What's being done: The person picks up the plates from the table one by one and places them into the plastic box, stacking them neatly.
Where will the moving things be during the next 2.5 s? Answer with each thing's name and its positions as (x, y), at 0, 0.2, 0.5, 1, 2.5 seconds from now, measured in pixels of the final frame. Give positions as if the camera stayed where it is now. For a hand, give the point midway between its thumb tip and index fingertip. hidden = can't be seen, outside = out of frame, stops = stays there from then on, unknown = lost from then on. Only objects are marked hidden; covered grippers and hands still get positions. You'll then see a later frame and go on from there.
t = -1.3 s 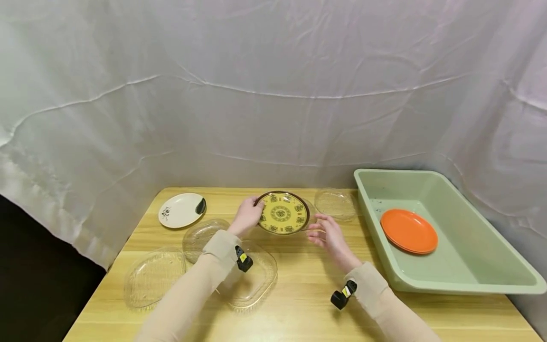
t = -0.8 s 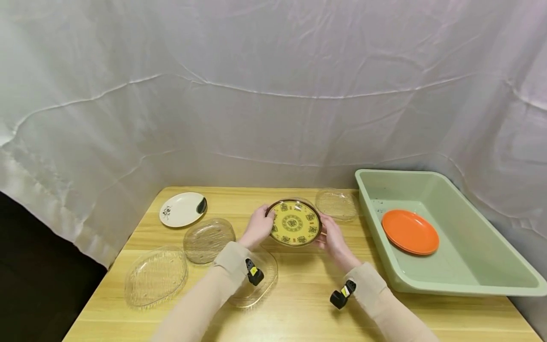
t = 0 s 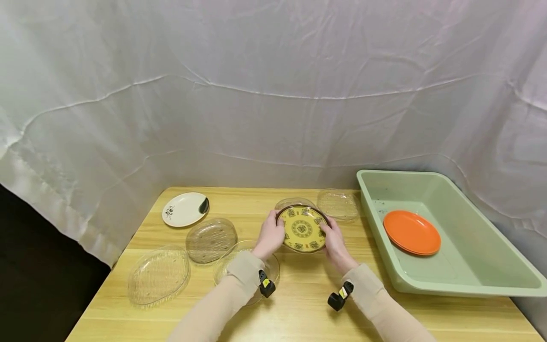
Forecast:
yellow patterned plate with brown rim: (302, 228) (302, 230) (303, 231) (305, 230) (327, 218)
right hand: (322, 219) (323, 221) (322, 223) (325, 223) (349, 214)

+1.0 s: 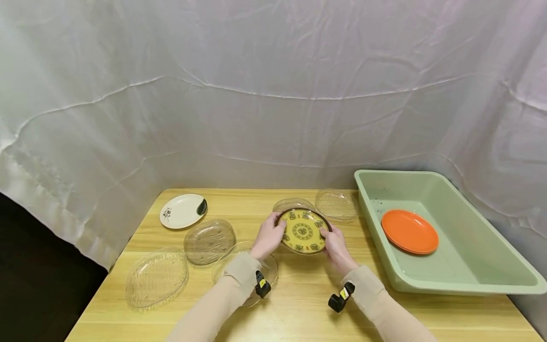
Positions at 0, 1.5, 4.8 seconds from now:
yellow patterned plate with brown rim: (303, 231) (325, 218) hidden
left hand: (286, 216) (292, 211) (403, 266)
right hand: (323, 223) (347, 214) unknown

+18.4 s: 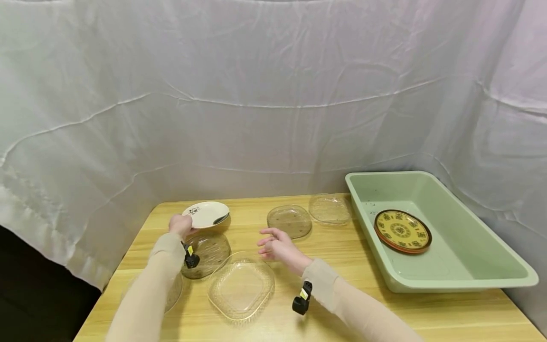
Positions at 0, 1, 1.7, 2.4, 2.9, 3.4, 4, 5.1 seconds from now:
white plate with dark green mark: (205, 215) (242, 212) (272, 224) (284, 241) (287, 245) (287, 247) (288, 249) hidden
left hand: (188, 218) (225, 209) (254, 212) (269, 221) (273, 225) stops
right hand: (265, 240) (286, 236) (302, 223) (301, 226) (301, 233) stops

